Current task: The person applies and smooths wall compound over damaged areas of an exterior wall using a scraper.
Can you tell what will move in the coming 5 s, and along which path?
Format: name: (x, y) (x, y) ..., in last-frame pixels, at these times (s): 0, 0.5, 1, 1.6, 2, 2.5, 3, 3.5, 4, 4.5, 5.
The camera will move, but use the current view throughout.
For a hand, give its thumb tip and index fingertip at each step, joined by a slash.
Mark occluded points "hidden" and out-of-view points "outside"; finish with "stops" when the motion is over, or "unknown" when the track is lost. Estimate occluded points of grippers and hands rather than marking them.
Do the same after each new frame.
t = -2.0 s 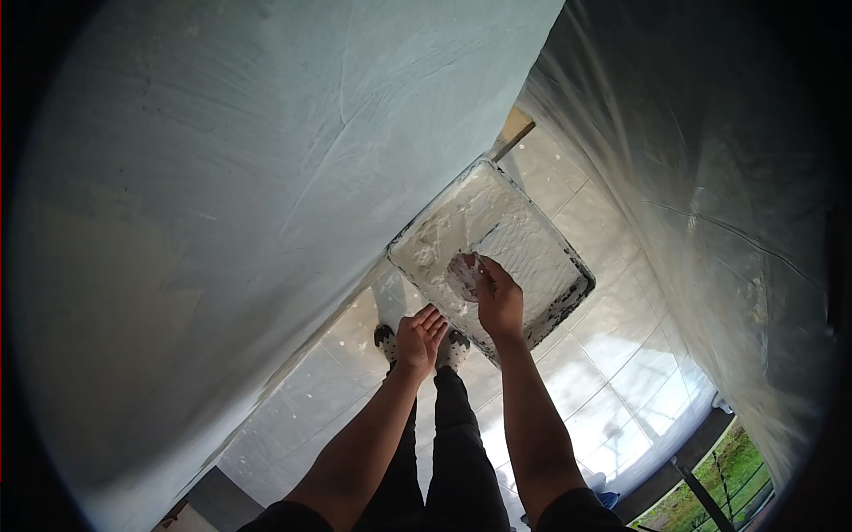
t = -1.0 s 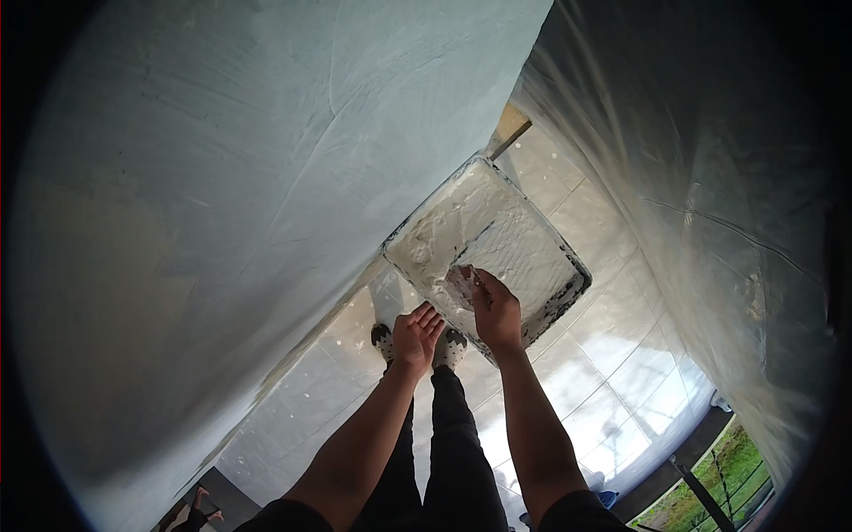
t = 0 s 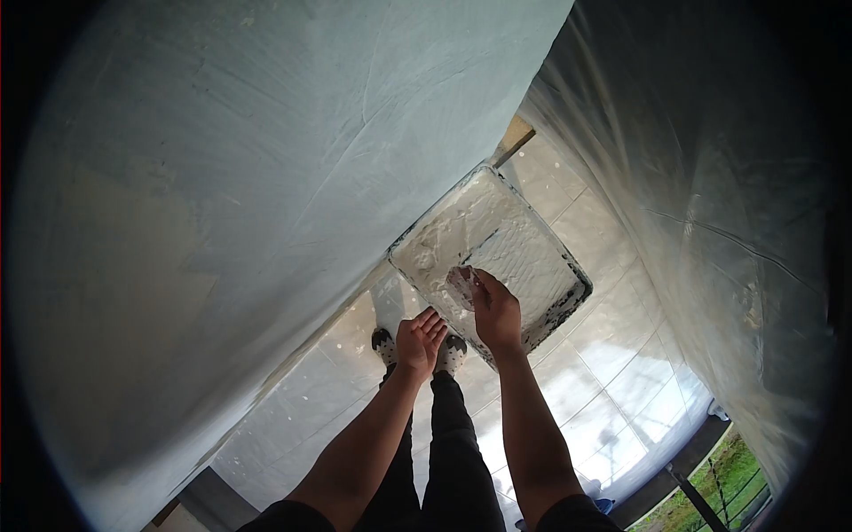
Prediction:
red plastic scraper smeared with white compound: (462, 286) (452, 292) (450, 290) (473, 297) (493, 321) outside hidden hidden hidden hidden hidden
left hand: (413, 317)/(434, 308) (412, 318)/(435, 308) (413, 318)/(435, 308) (410, 320)/(430, 310) (376, 354)/(402, 331) unknown
right hand: (474, 289)/(475, 272) (466, 294)/(464, 279) (463, 293)/(461, 277) (487, 295)/(484, 285) (512, 330)/(510, 310) outside unknown

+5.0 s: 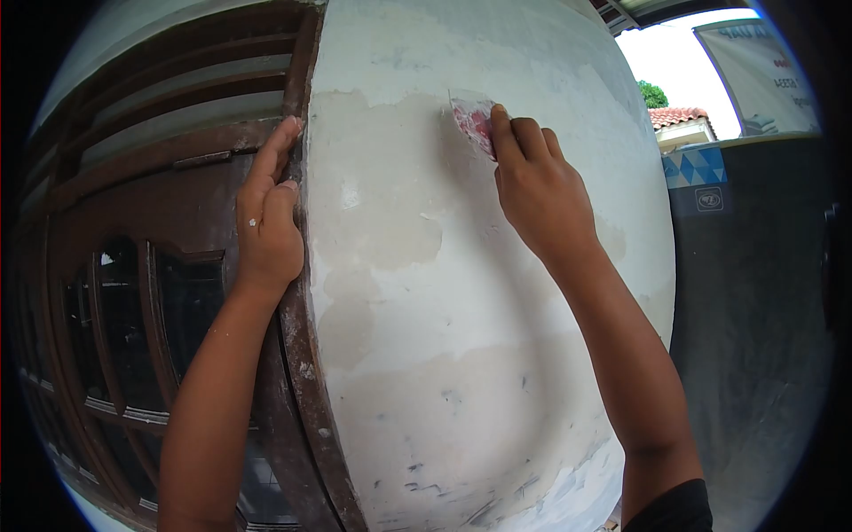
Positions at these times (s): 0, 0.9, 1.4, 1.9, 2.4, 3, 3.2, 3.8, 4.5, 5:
red plastic scraper smeared with white compound: (478, 125) (458, 120) (479, 192) (482, 183) (459, 132) (452, 121) (456, 164) (443, 145) (476, 170) (475, 126)
right hand: (508, 163)/(502, 115) (495, 151)/(482, 106) (509, 235)/(491, 184) (509, 223)/(495, 178) (491, 170)/(473, 128) (492, 149)/(477, 103) (487, 202)/(475, 160) (477, 177)/(463, 134) (506, 206)/(494, 161) (509, 158)/(497, 112)

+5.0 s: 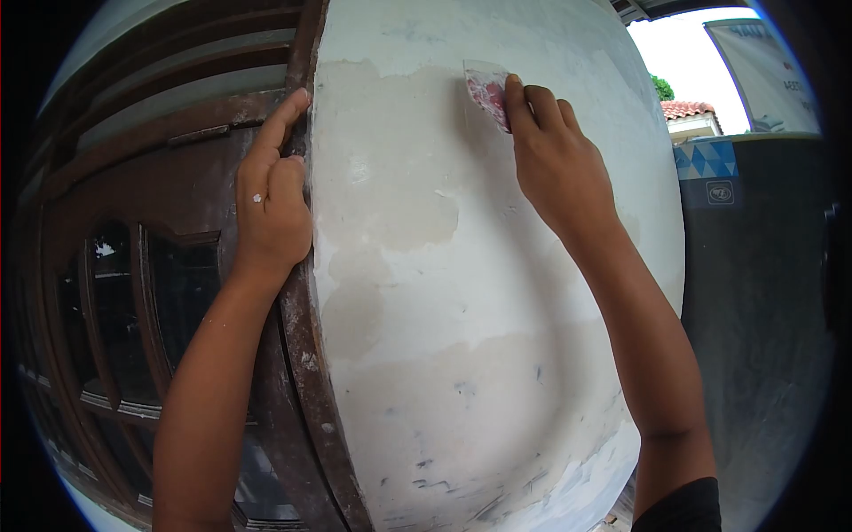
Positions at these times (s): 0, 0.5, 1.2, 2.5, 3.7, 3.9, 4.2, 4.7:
red plastic scraper smeared with white compound: (490, 96) (496, 168) (493, 176) (501, 202) (584, 434) (599, 440) (636, 456) (669, 521)
left hand: (290, 157)/(305, 98) (285, 155)/(300, 96) (287, 156)/(302, 97) (290, 156)/(301, 98) (299, 313)/(295, 233) (418, 506)/(411, 451) (564, 522)/(559, 485) outside
right hand: (526, 131)/(514, 82) (535, 212)/(526, 153) (531, 215)/(521, 164) (536, 240)/(521, 192) (575, 464)/(587, 440) (598, 465)/(596, 452) (639, 478)/(635, 466) (673, 526)/(671, 525)

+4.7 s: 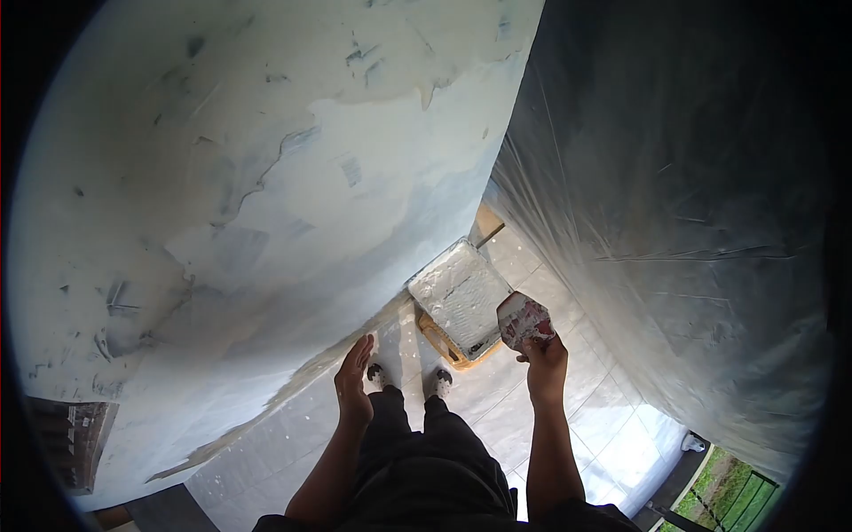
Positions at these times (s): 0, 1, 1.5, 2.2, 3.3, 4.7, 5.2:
red plastic scraper smeared with white compound: (524, 322) (431, 289) (433, 283) (423, 329) (449, 300) (427, 288) (434, 291)
left hand: (354, 365)/(362, 337) (398, 308)/(410, 308) (399, 313)/(410, 311) (375, 311)/(382, 311) (386, 310)/(393, 313) (412, 311)/(426, 314) (409, 309)/(423, 311)
right hand: (526, 339)/(527, 331) (442, 289)/(440, 285) (442, 279)/(440, 276) (422, 340)/(425, 334) (453, 309)/(456, 306) (434, 287)/(433, 287) (441, 292)/(441, 293)

